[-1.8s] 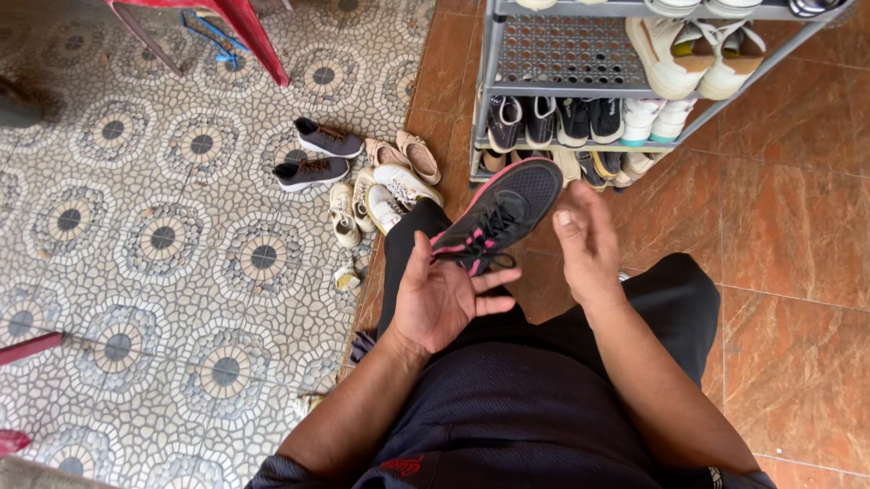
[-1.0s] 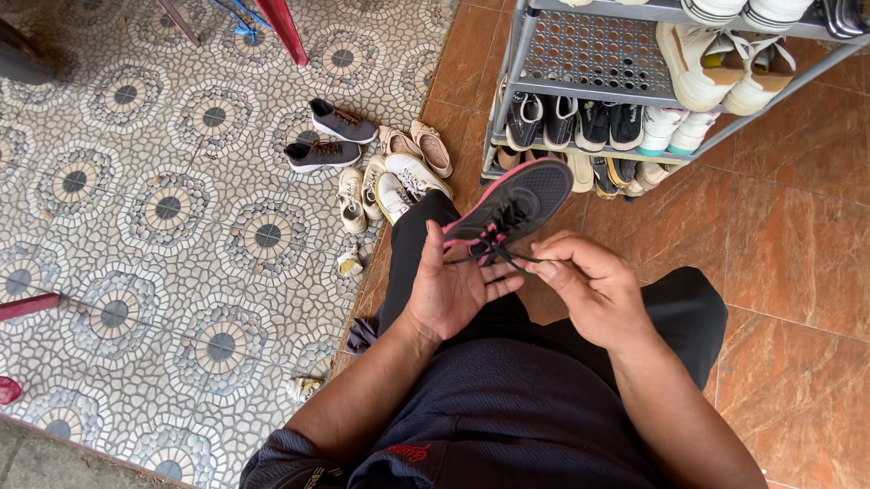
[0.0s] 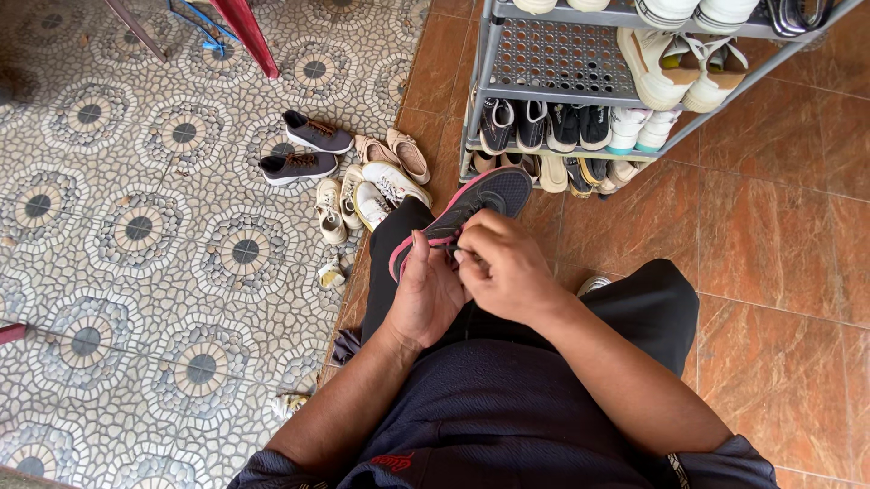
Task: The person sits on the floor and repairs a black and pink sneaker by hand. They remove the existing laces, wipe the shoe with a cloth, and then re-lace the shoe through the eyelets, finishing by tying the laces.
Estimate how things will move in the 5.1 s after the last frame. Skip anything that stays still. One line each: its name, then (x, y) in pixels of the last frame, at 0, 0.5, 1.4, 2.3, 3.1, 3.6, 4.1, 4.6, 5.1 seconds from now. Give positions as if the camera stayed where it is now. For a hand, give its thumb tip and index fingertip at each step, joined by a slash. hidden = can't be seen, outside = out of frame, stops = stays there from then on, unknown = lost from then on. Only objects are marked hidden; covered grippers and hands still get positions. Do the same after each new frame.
black and pink sneaker: (462, 215) (470, 213) (462, 206) (476, 229) (479, 229) (453, 235) (421, 222) (456, 215) (463, 214)
black shoelace: (458, 228) (464, 239) (457, 231) (471, 258) (475, 258) (472, 261) (468, 239) (455, 242) (463, 242)
left hand: (411, 230)/(475, 222) (397, 223)/(462, 216) (407, 221)/(452, 220) (453, 251)/(473, 237) (442, 235)/(477, 242) (431, 236)/(452, 244) (411, 226)/(426, 239) (418, 224)/(456, 227) (416, 219)/(456, 222)
right hand: (460, 252)/(466, 251) (489, 244)/(482, 240) (473, 256)/(468, 254) (474, 265)/(479, 269) (480, 274)/(485, 283) (479, 274)/(482, 284) (509, 233)/(497, 242) (459, 255)/(448, 241) (468, 296)/(468, 286)

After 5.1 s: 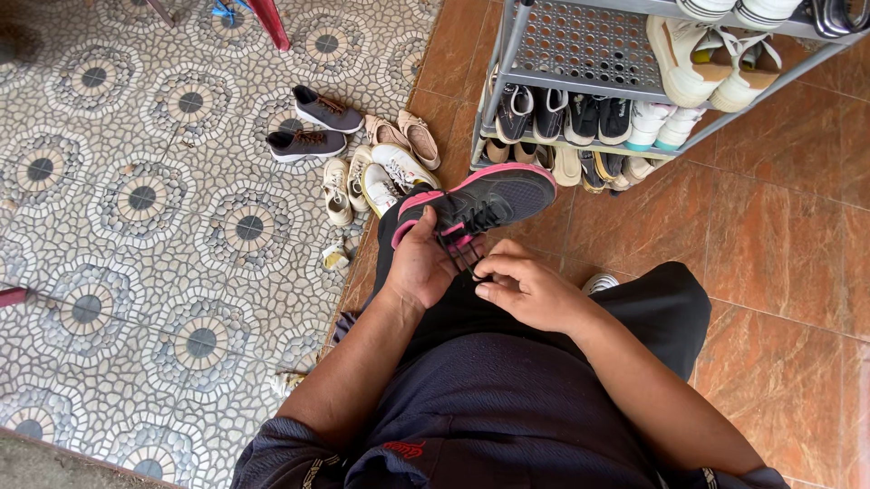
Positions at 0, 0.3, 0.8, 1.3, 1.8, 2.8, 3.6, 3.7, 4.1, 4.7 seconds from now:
black and pink sneaker: (476, 205) (496, 230) (503, 229) (491, 208) (478, 194) (494, 219) (484, 225) (478, 228) (471, 224) (463, 225)
black shoelace: (476, 235) (489, 254) (502, 256) (483, 263) (485, 214) (506, 240) (511, 244) (510, 248) (515, 254) (478, 233)
left hand: (427, 208)/(468, 213) (457, 224)/(487, 230) (472, 220)/(493, 222) (443, 204)/(480, 213) (428, 202)/(468, 202) (467, 234)/(491, 247) (458, 228)/(482, 240) (458, 228)/(479, 242) (452, 227)/(469, 237) (427, 223)/(456, 230)
right hand: (478, 291)/(478, 281) (486, 286)/(487, 286) (517, 305)/(501, 302) (509, 340)/(495, 343) (526, 268)/(519, 261) (506, 264)/(514, 269) (572, 230)/(557, 233) (562, 239)/(553, 244) (564, 234)/(563, 251) (494, 240)/(480, 229)

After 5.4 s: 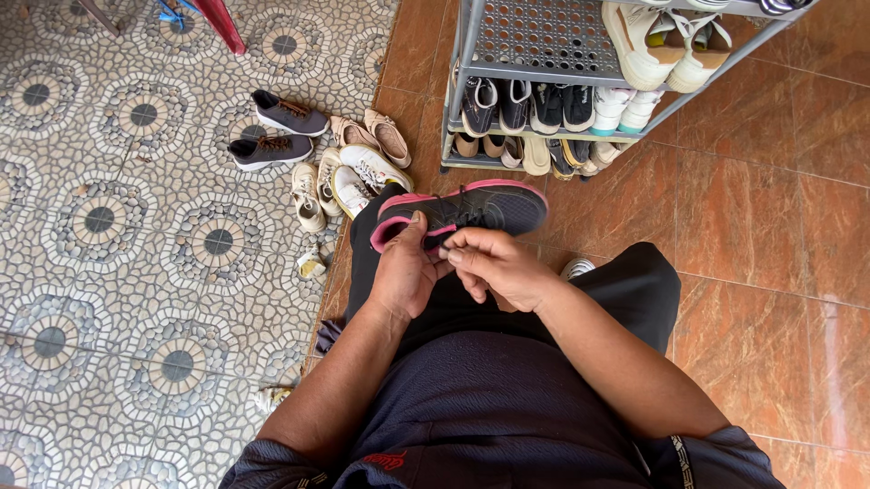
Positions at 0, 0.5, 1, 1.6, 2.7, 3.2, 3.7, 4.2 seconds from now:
black and pink sneaker: (458, 216) (451, 204) (455, 214) (453, 211) (443, 198) (440, 215) (433, 226) (423, 236)
black shoelace: (465, 220) (457, 209) (461, 224) (462, 225) (459, 209) (458, 225) (443, 246) (435, 235)
left hand: (414, 212)/(441, 214) (409, 204)/(438, 205) (412, 206)/(439, 209) (414, 207)/(439, 209) (410, 199)/(439, 204) (424, 231)/(439, 230) (403, 224)/(420, 229) (388, 223)/(407, 232)
right hand: (451, 262)/(445, 264) (443, 265)/(445, 254) (452, 261)/(441, 262) (459, 264)/(443, 258) (445, 238)/(459, 231) (438, 277)/(458, 281) (455, 366)/(472, 361) (464, 251)/(453, 243)

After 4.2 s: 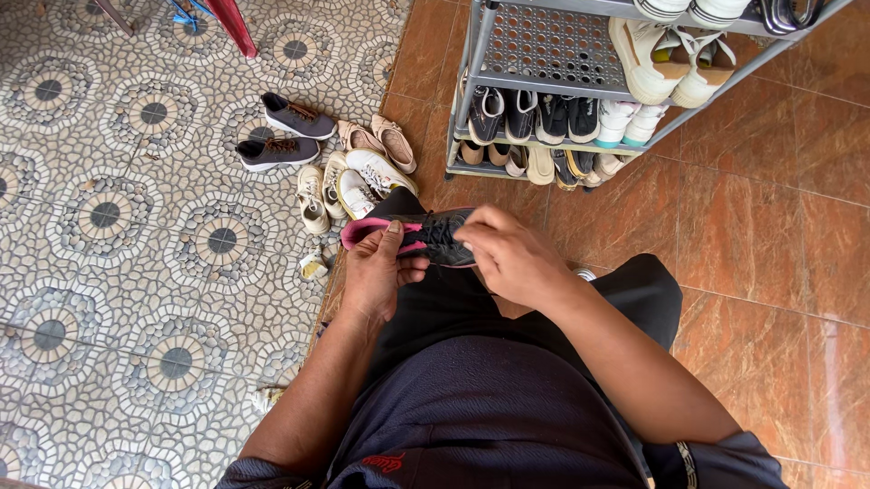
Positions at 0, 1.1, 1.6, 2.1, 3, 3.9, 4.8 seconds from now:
black and pink sneaker: (428, 238) (444, 264) (440, 261) (450, 261) (445, 259) (429, 260) (434, 269)
black shoelace: (440, 236) (448, 262) (448, 252) (461, 243) (457, 241) (443, 253) (448, 278)
left hand: (394, 223)/(412, 233) (426, 246)/(434, 247) (416, 240)/(425, 244) (420, 237)/(430, 240) (421, 238)/(433, 243) (413, 258)/(419, 259) (422, 267)/(424, 265)
right hand: (469, 253)/(458, 245) (458, 262)/(448, 250) (479, 235)/(467, 224) (499, 194)/(492, 186) (497, 188)/(499, 186) (446, 262)/(440, 257) (450, 306)/(458, 305)

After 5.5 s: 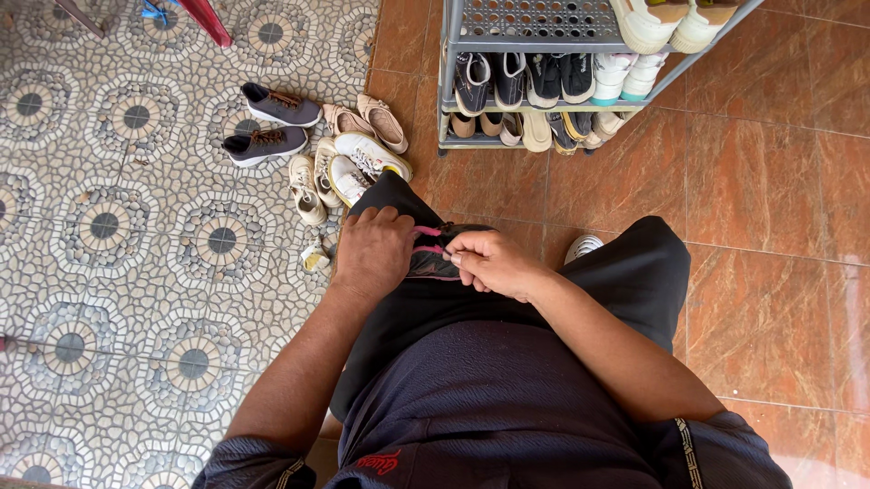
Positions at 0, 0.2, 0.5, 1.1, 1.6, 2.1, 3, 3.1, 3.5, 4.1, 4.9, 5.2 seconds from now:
black and pink sneaker: (426, 250) (424, 237) (418, 232) (413, 231) (408, 232) (411, 225) (418, 232) (418, 233) (424, 240) (417, 245) (427, 244) (430, 248)
black shoelace: (446, 244) (431, 238) (425, 234) (426, 234) (426, 242) (420, 212) (438, 221) (432, 226) (448, 227) (436, 232) (439, 229) (444, 236)
left hand: (413, 237)/(401, 235) (394, 224)/(386, 219) (384, 218)/(375, 215) (380, 216)/(373, 217) (374, 214)/(367, 219) (375, 223)/(371, 221) (395, 239)/(389, 227) (394, 238)/(387, 227) (402, 243)/(396, 233) (397, 234)/(392, 228) (429, 249)/(421, 237) (436, 251)/(424, 220)
right hand: (452, 262)/(444, 266) (447, 282)/(437, 285) (446, 291)/(434, 290) (462, 284)/(449, 290) (472, 304)/(448, 302) (494, 244)/(481, 237) (456, 205)/(462, 214) (446, 223)/(455, 228) (462, 190)/(475, 197) (454, 244)/(436, 235) (453, 227)/(450, 218) (456, 230)/(453, 223)

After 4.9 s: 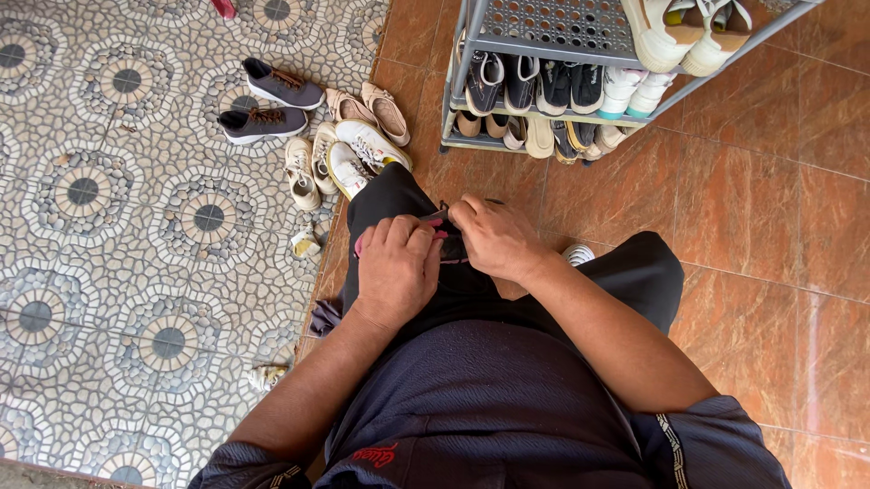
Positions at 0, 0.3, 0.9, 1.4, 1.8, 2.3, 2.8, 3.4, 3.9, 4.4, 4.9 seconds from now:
black and pink sneaker: (436, 242) (439, 246) (440, 253) (436, 253) (431, 249) (430, 253) (434, 254) (430, 260) (429, 263) (433, 267) (433, 258)
black shoelace: (447, 228) (451, 236) (459, 245) (456, 241) (453, 241) (449, 253) (458, 234) (453, 249) (457, 247) (451, 255) (449, 245)
left hand: (438, 248)/(432, 235) (445, 250)/(435, 219) (446, 261)/(445, 254) (441, 260)/(440, 253) (437, 258)/(436, 252) (439, 262)/(437, 256) (435, 262)/(432, 257) (438, 267)/(435, 263) (441, 270)/(437, 260) (437, 252)/(441, 238) (429, 232)/(418, 235)
right hand: (461, 227)/(460, 218) (464, 230)/(461, 223) (476, 225)/(454, 220) (488, 201)/(481, 204) (480, 225)/(458, 219) (466, 238)/(454, 237) (503, 194)/(493, 186) (477, 226)/(471, 211) (474, 240)/(470, 248) (459, 263)/(459, 264) (464, 286)/(466, 287)

